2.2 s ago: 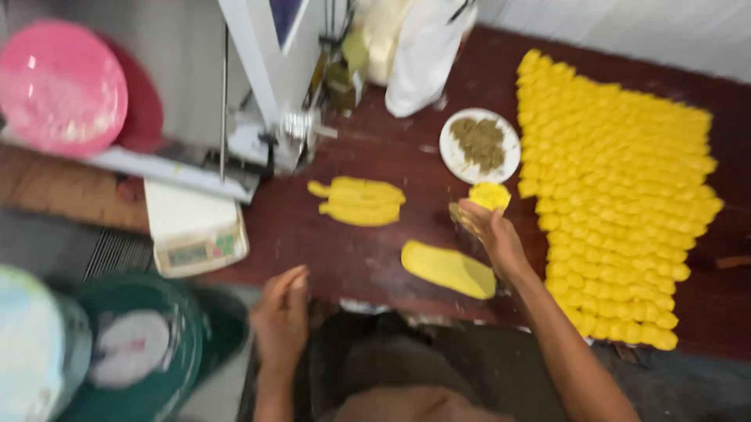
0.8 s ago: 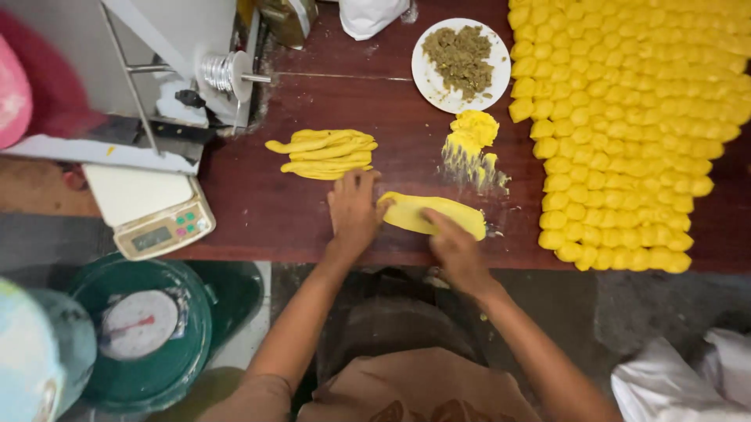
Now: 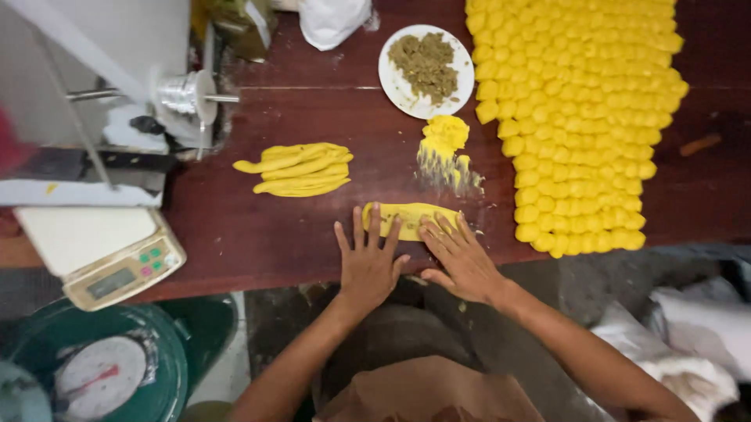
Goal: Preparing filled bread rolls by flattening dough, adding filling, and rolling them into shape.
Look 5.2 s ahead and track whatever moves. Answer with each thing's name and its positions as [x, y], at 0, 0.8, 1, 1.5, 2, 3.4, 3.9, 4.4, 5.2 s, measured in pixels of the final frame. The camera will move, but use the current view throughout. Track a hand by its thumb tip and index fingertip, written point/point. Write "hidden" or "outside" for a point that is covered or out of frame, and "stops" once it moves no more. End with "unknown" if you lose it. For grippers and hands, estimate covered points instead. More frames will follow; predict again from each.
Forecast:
yellow dough piece: [411, 220] [428, 227] [428, 227] [418, 226] [413, 224] [404, 245] [418, 238] [402, 233] [407, 232]
left hand: [409, 252]/[400, 216] [442, 273]/[421, 231] [447, 277]/[429, 234] [425, 281]/[441, 238] [430, 271]/[421, 245] [402, 253]/[402, 206] [412, 238]/[418, 205] [376, 222]/[373, 217] [392, 248]/[383, 249]
right hand: [419, 277]/[419, 230] [469, 286]/[460, 258] [524, 234]/[481, 229] [437, 266]/[455, 224] [457, 294]/[454, 255] [418, 246]/[445, 195] [425, 257]/[440, 204] [424, 223]/[437, 185] [397, 227]/[424, 181]

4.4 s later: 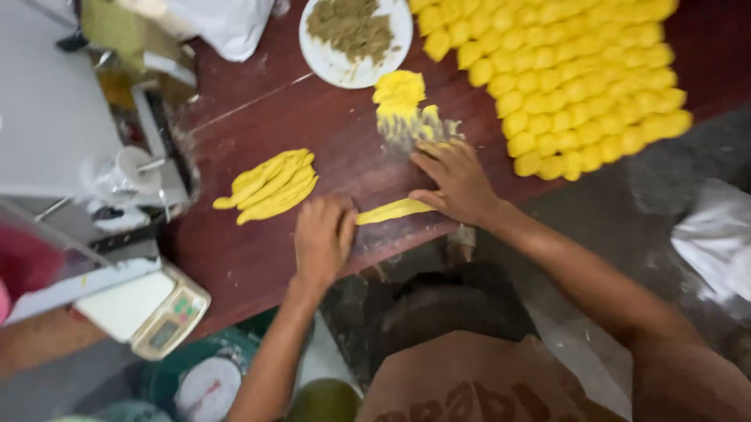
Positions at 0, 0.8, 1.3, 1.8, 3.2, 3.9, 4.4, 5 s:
yellow dough piece: [395, 210] [398, 208] [407, 204] [419, 202] [416, 194] [425, 203] [410, 202] [309, 191]
left hand: [357, 214]/[353, 210] [377, 238]/[369, 240] [385, 202]/[376, 177] [413, 211]/[404, 168] [409, 201]/[402, 161] [409, 225]/[401, 195] [379, 218]/[377, 212] [252, 213]/[226, 192]
right hand: [408, 198]/[409, 154] [380, 212]/[392, 157] [420, 202]/[432, 162] [418, 216]/[425, 166] [414, 201]/[409, 154] [436, 220]/[432, 184] [408, 205]/[409, 196] [380, 185]/[377, 155]

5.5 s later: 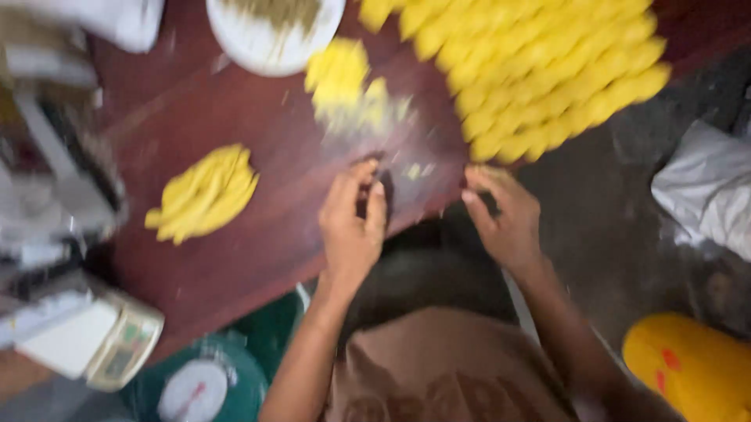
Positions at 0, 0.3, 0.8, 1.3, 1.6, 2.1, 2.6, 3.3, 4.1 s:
yellow dough piece: hidden outside [414, 32] [371, 189] [308, 235] [362, 221] [326, 230] [215, 346] [366, 169]
left hand: [376, 192]/[372, 166] [421, 37]/outside [410, 49]/[418, 16] [384, 212]/[363, 170] [296, 224]/[308, 227] [320, 198]/[351, 219] [284, 218]/[306, 232] [192, 335]/[216, 350] [355, 183]/[343, 164]
right hand: [465, 196]/[471, 173] [552, 126]/[558, 106] [517, 167]/[519, 150] [380, 196]/[383, 181] [281, 254]/[293, 241] [347, 222]/[357, 220] [339, 216]/[333, 201] [304, 192]/[286, 129] [495, 165]/[454, 142]

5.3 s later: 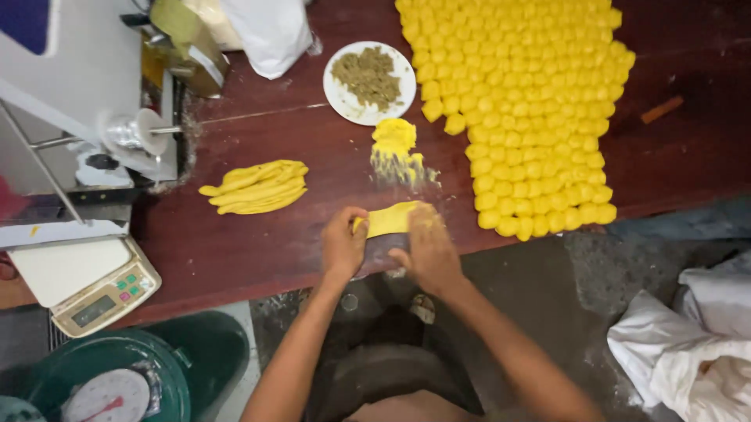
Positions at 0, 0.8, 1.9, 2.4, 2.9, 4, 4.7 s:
yellow dough piece: [391, 219] [372, 206] [359, 205] [344, 215] [375, 218] [364, 220] [364, 220]
left hand: [365, 227]/[365, 219] [334, 216]/[337, 205] [314, 204]/[321, 199] [280, 220]/[275, 208] [291, 254]/[293, 244] [272, 267]/[266, 255] [157, 297]/[154, 289]
right hand: [387, 252]/[411, 211] [346, 255]/[366, 214] [346, 238]/[364, 205] [281, 271]/[285, 235] [355, 258]/[380, 216] [343, 175]/[366, 129] [317, 124]/[345, 122]

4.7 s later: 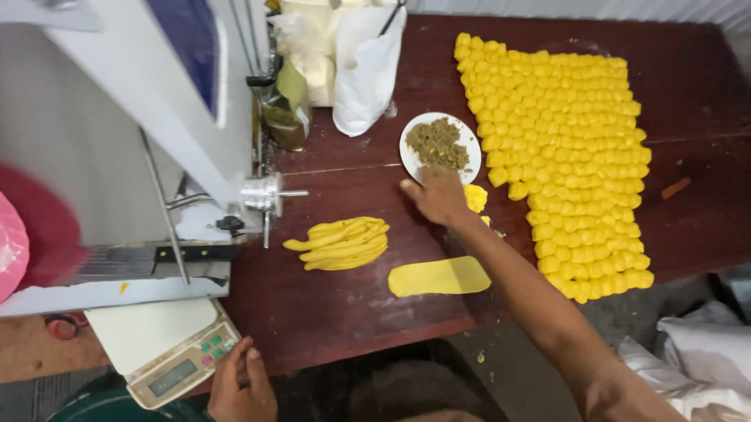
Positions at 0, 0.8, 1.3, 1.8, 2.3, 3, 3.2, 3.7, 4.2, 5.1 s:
left hand: [253, 355]/[247, 346] [323, 359]/[318, 345] [438, 393]/[433, 381] [447, 308]/[443, 283] [457, 326]/[441, 285] [435, 328]/[425, 288] [440, 320]/[433, 279] [433, 323]/[418, 309] [400, 284]/[405, 269] [440, 283]/[439, 244]
right hand: [406, 180]/[424, 178] [447, 260]/[440, 259] [442, 295]/[434, 282] [455, 297]/[450, 273] [463, 322]/[470, 285] [460, 327]/[468, 286] [451, 329]/[463, 287] [475, 354]/[475, 311] [462, 265]/[458, 253] [449, 286]/[464, 233]

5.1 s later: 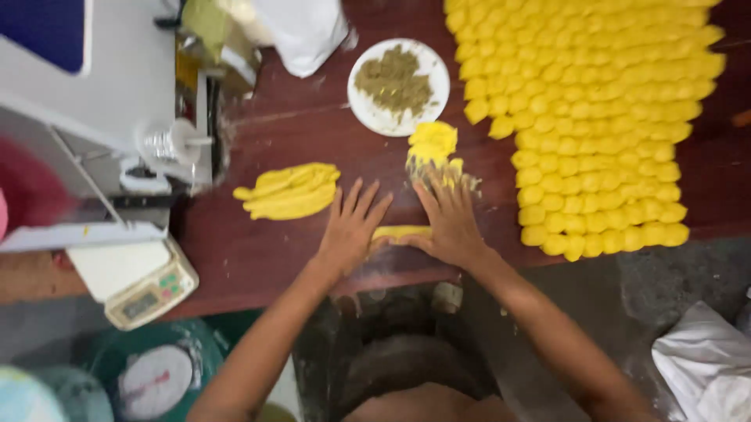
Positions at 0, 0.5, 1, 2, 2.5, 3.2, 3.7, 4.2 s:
yellow dough piece: [401, 233] [401, 240] [399, 246] [412, 234] [424, 254] [384, 252] [271, 214] [282, 204]
left hand: [392, 238]/[389, 196] [397, 245]/[393, 197] [391, 264]/[390, 229] [379, 236]/[382, 212] [413, 224]/[407, 194] [376, 266]/[380, 233] [260, 194]/[255, 158] [248, 220]/[256, 195]
right hand: [398, 242]/[417, 182] [401, 249]/[402, 182] [409, 289]/[404, 243] [430, 246]/[429, 206] [409, 229]/[418, 190] [395, 253]/[397, 248] [298, 204]/[299, 191] [310, 201]/[314, 189]

